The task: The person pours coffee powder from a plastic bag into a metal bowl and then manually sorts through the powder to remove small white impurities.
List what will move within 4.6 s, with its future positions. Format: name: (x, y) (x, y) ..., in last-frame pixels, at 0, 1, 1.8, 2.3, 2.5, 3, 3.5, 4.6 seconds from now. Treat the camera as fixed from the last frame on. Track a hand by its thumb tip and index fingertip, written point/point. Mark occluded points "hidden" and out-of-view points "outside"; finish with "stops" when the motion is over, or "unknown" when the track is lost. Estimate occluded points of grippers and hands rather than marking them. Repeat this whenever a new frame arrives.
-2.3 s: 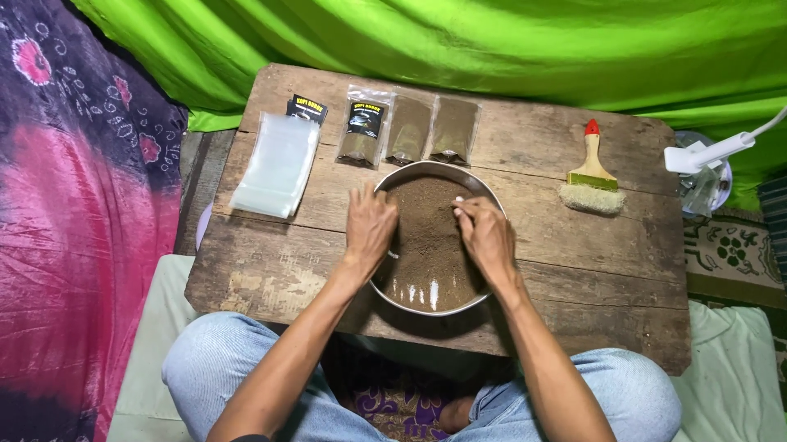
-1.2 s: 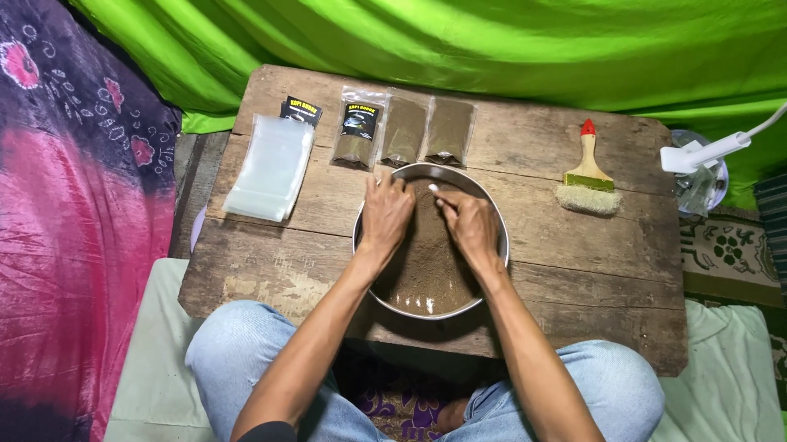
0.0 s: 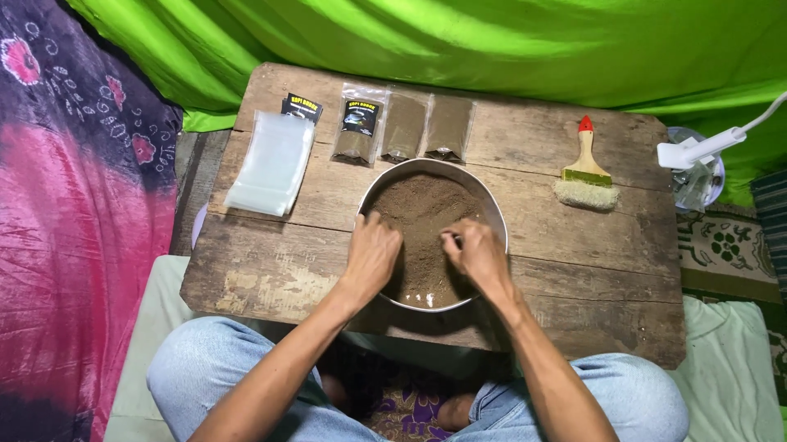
small white spoon: (454, 238) (447, 281) (470, 206) (461, 202) (431, 211) (423, 197) (421, 195) (444, 229)
small white spoon: hidden (410, 272) (413, 240) (415, 220) (415, 213) (413, 201) (410, 190) hidden
left hand: (393, 244)/(390, 242) (393, 271)/(398, 273) (393, 205)/(393, 204) (395, 196)/(398, 193) (408, 211)/(409, 214) (403, 198)/(405, 201) (404, 197)/(411, 199) (403, 228)/(396, 234)
right hand: (453, 236)/(448, 233) (442, 261)/(440, 261) (473, 207)/(461, 205) (464, 203)/(456, 194) (439, 212)/(432, 205) (431, 207)/(425, 202) (433, 208)/(424, 202) (449, 230)/(441, 226)

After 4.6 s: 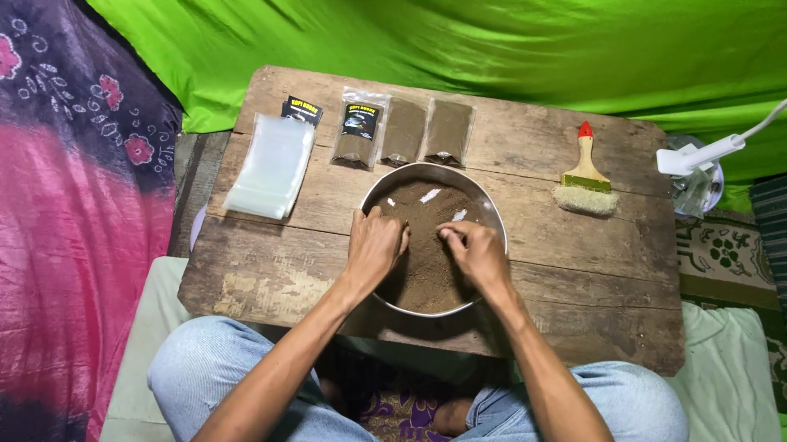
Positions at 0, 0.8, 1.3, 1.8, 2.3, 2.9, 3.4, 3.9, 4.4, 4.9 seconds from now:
small white spoon: (444, 233) (465, 269) (450, 256) (448, 233) (424, 259) (456, 248) (456, 244) (454, 238) (453, 231) (451, 206)
small white spoon: hidden (402, 259) (412, 250) (410, 230) (404, 242) (397, 255) hidden hidden hidden hidden
left hand: (403, 232)/(396, 238) (388, 255)/(389, 259) (411, 257)/(403, 256) (406, 235)/(406, 234) (397, 243)/(403, 240) (377, 238)/(386, 232) (382, 234)/(379, 235) (396, 230)/(402, 227) (402, 226)/(403, 227) (400, 204)/(402, 205)
right hand: (449, 234)/(442, 230) (470, 254)/(468, 254) (466, 250)/(459, 248) (463, 238)/(464, 234) (441, 254)/(447, 252) (458, 251)/(464, 249) (455, 251)/(453, 247) (457, 244)/(452, 240) (458, 234)/(447, 229) (458, 215)/(450, 207)

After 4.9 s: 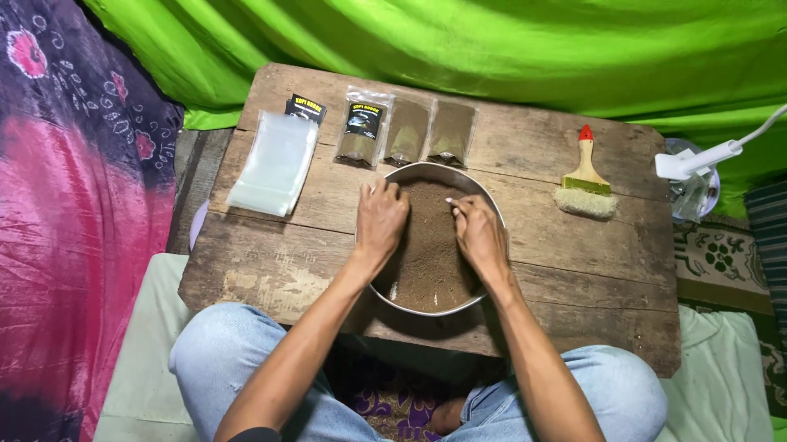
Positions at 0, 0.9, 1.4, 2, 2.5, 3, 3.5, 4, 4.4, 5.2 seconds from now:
small white spoon: (451, 203) (472, 200) (479, 209) (480, 236) (474, 229) (468, 217) (465, 209) (457, 201) (442, 213) (453, 231)
small white spoon: hidden hidden hidden hidden hidden hidden hidden hidden (411, 207) (411, 251)
left hand: (401, 201)/(402, 201) (394, 192)/(398, 193) (384, 204)/(392, 205) (377, 225)/(380, 227) (396, 224)/(390, 228) (407, 212)/(397, 218) (403, 202)/(394, 207) (400, 198)/(399, 202) (409, 206)/(407, 210) (407, 230)/(395, 235)
right hand: (458, 212)/(450, 204) (474, 206)/(465, 200) (480, 212)/(471, 208) (481, 229)/(477, 228) (485, 228)/(480, 226) (477, 216)/(467, 212) (474, 208)/(462, 205) (466, 203)/(456, 199) (455, 211)/(445, 207) (459, 233)/(452, 232)

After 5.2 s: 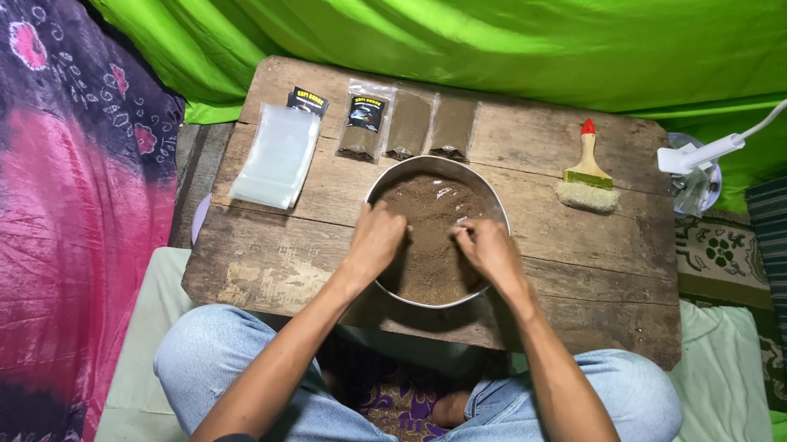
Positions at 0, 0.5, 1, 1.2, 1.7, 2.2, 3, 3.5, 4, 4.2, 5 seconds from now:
small white spoon: (457, 230) (453, 283) (447, 288) (432, 276) (465, 254) (464, 218) (453, 221) (447, 221) (458, 226) (461, 224) (480, 244)
small white spoon: (414, 249) (413, 277) (418, 283) (421, 283) hidden hidden (417, 211) hidden hidden hidden hidden
left hand: (410, 228)/(398, 233) (403, 267)/(398, 277) (417, 275)/(403, 282) (423, 261)/(417, 268) (394, 243)/(394, 245) (394, 211)/(396, 213) (414, 201)/(415, 207) (418, 215)/(417, 214) (402, 231)/(404, 232) (405, 225)/(403, 228) (390, 234)/(389, 233)
right hand: (463, 232)/(456, 231) (451, 265)/(448, 267) (459, 274)/(454, 274) (440, 267)/(440, 265) (462, 255)/(463, 248) (474, 233)/(470, 228) (463, 223)/(457, 219) (450, 221)/(449, 217) (460, 238)/(456, 237) (478, 230)/(475, 228) (486, 242)/(488, 240)

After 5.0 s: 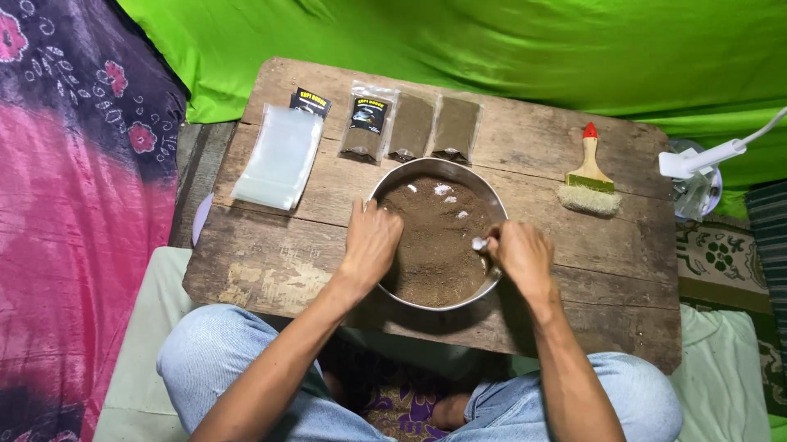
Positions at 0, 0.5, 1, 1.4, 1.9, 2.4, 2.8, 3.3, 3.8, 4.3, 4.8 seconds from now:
small white spoon: (481, 243) (465, 235) (460, 255) (479, 246) (458, 229) (455, 218) (455, 225) (454, 197) (472, 218) (470, 241) (481, 271)
left hand: (391, 232)/(390, 231) (426, 234)/(420, 241) (416, 255)/(410, 260) (405, 237)/(398, 245) (423, 235)/(417, 243) (425, 221)/(419, 229) (412, 213)/(408, 216) (417, 200)/(415, 202) (405, 223)/(399, 228) (397, 250)/(397, 254) (389, 258)/(388, 265)
right hand: (487, 241)/(489, 239) (467, 237)/(461, 234) (454, 247)/(454, 249) (483, 237)/(484, 235) (468, 231)/(466, 227) (463, 223)/(458, 216) (459, 226)/(453, 224) (468, 213)/(457, 207) (471, 228)/(469, 228) (466, 243)/(463, 242) (479, 261)/(475, 262)

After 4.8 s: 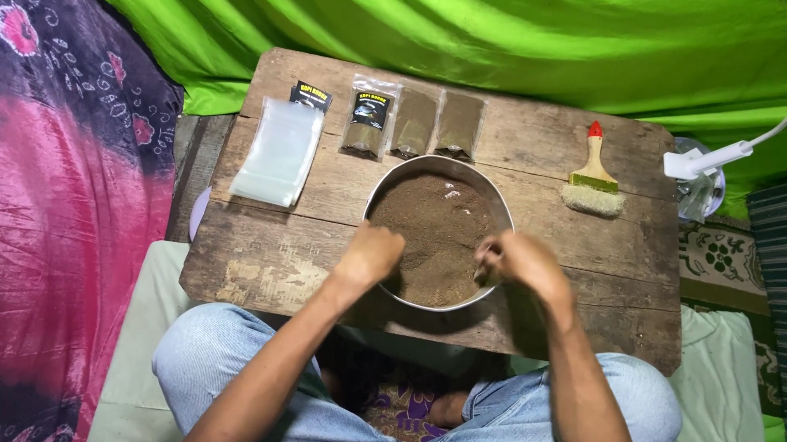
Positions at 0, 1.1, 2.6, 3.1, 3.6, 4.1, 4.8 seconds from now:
small white spoon: (482, 268) (461, 241) (448, 208) (456, 212) (458, 222) (456, 231) (465, 234)
small white spoon: hidden hidden (414, 204) (414, 210) (413, 215) (423, 233) (431, 243)
left hand: (389, 254)/(389, 261) (406, 234)/(408, 237) (421, 195)/(418, 204) (415, 203)/(419, 204) (412, 214)/(410, 218) (422, 233)/(415, 240) (406, 222)/(404, 227)
right hand: (481, 258)/(477, 259) (465, 239)/(458, 241) (469, 206)/(454, 201) (465, 210)/(453, 207) (465, 223)/(455, 218) (468, 231)/(456, 226) (481, 223)/(474, 224)

